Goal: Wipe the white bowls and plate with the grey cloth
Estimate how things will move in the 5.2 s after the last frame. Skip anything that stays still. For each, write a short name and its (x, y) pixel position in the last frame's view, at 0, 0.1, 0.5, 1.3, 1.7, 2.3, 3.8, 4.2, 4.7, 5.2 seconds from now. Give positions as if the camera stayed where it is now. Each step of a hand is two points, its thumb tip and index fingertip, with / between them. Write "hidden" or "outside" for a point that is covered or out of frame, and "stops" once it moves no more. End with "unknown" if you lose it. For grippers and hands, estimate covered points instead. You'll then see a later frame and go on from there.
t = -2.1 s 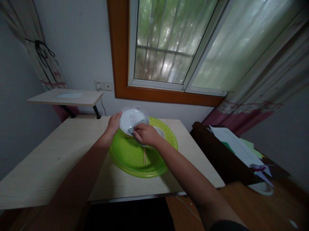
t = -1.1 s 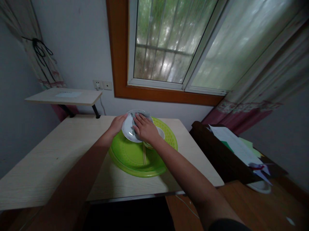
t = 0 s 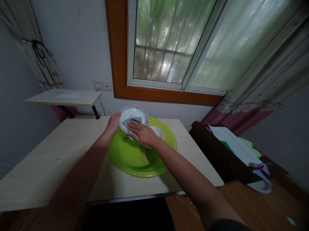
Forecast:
grey cloth: (133, 122) (134, 121) (138, 119) (141, 119) (131, 129) (139, 120) (141, 118) stops
right hand: (130, 135)/(127, 127) (132, 132)/(130, 124) (135, 127)/(137, 126) (141, 124)/(142, 125) (131, 136)/(128, 134) (137, 128)/(138, 128) (143, 125)/(140, 122) stops

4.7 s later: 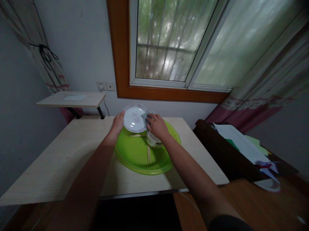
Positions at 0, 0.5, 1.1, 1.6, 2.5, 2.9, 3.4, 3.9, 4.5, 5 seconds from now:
white plate: (136, 119) (137, 119) (137, 119) (138, 120) (137, 120) (139, 121) (135, 125) stops
grey cloth: (146, 118) (146, 118) (146, 118) (147, 119) (148, 120) (149, 120) (145, 125) (143, 125) (143, 124) (138, 131)
round green tray: (148, 145) (148, 145) (148, 145) (148, 145) (148, 145) (148, 145) (148, 145) (147, 145) (143, 138) (143, 139)
left hand: (125, 111)/(128, 114) (125, 111)/(129, 114) (125, 112)/(130, 115) (126, 112)/(130, 115) (126, 112)/(130, 115) (128, 113)/(131, 115) (123, 116)/(127, 120) (121, 116)/(125, 120) (121, 115)/(124, 119) (120, 116)/(123, 117)
right hand: (148, 124)/(146, 119) (149, 123)/(146, 120) (150, 123)/(147, 121) (150, 124)/(147, 122) (149, 122)/(147, 123) (150, 122)/(148, 123) (148, 126)/(145, 127) (147, 128)/(143, 128) (145, 126)/(142, 119) (136, 134)/(135, 136)

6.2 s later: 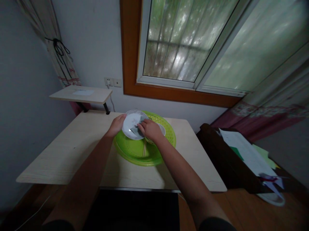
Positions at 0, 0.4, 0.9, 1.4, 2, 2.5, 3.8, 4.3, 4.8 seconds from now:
grey cloth: (138, 126) (132, 124) (140, 122) (133, 123) (131, 120) (136, 131) (133, 133) (129, 122) (138, 124)
right hand: (138, 125)/(141, 127) (132, 132)/(129, 129) (138, 124)/(141, 126) (136, 129)/(135, 129) (132, 130)/(131, 121) (137, 127)/(142, 132) (135, 139)/(135, 138) (128, 133)/(128, 126) (139, 134)/(140, 129)

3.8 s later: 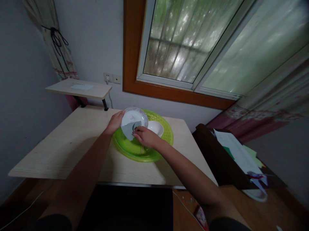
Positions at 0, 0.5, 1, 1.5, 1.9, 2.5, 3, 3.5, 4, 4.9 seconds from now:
grey cloth: (132, 130) (128, 119) (137, 121) (129, 121) (134, 114) (133, 129) (130, 119) (131, 119) (130, 121) (137, 128)
right hand: (134, 135)/(134, 135) (127, 129)/(127, 122) (138, 131)/(139, 126) (128, 135)/(125, 130) (132, 124)/(131, 117) (133, 137)/(131, 135) (127, 127)/(126, 122) (135, 125)/(136, 125) (128, 130)/(126, 123) (134, 138)/(133, 134)

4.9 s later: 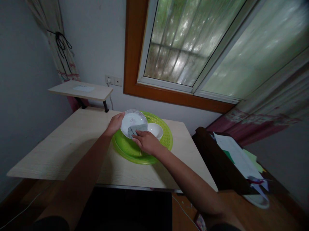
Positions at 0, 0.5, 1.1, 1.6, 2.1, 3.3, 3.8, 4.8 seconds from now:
grey cloth: (137, 130) (130, 121) (140, 120) (134, 130) (127, 125) (143, 118) (145, 120) (146, 120)
left hand: (125, 113)/(127, 116) (125, 113)/(128, 116) (125, 113)/(128, 116) (125, 113)/(127, 116) (125, 113)/(127, 117) (126, 113)/(129, 115) (116, 114)/(118, 113) (126, 110)/(127, 109)
right hand: (134, 140)/(133, 136) (127, 134)/(124, 127) (137, 129)/(137, 123) (134, 140)/(133, 135) (126, 137)/(122, 129) (147, 121)/(148, 117) (151, 122)/(150, 118) (151, 122)/(150, 118)

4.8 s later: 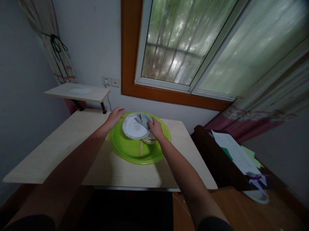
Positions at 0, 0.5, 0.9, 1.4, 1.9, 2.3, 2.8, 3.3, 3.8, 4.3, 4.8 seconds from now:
grey cloth: (144, 120) (144, 119) (140, 120) (136, 118) (141, 128) (129, 128) (134, 121) (137, 133) (130, 126) (139, 123) (133, 133)
left hand: (124, 111)/(124, 109) (127, 115)/(130, 118) (127, 116)/(129, 118) (128, 117)/(131, 119) stops
right hand: (149, 121)/(148, 118) (149, 121)/(149, 117) (139, 126)/(140, 126) (133, 126)/(132, 121) (140, 132)/(143, 135) (128, 134)/(126, 132) (135, 126)/(135, 123) (138, 139)/(139, 138) (127, 130)/(126, 126) (139, 127)/(140, 125) (137, 140)/(134, 138)

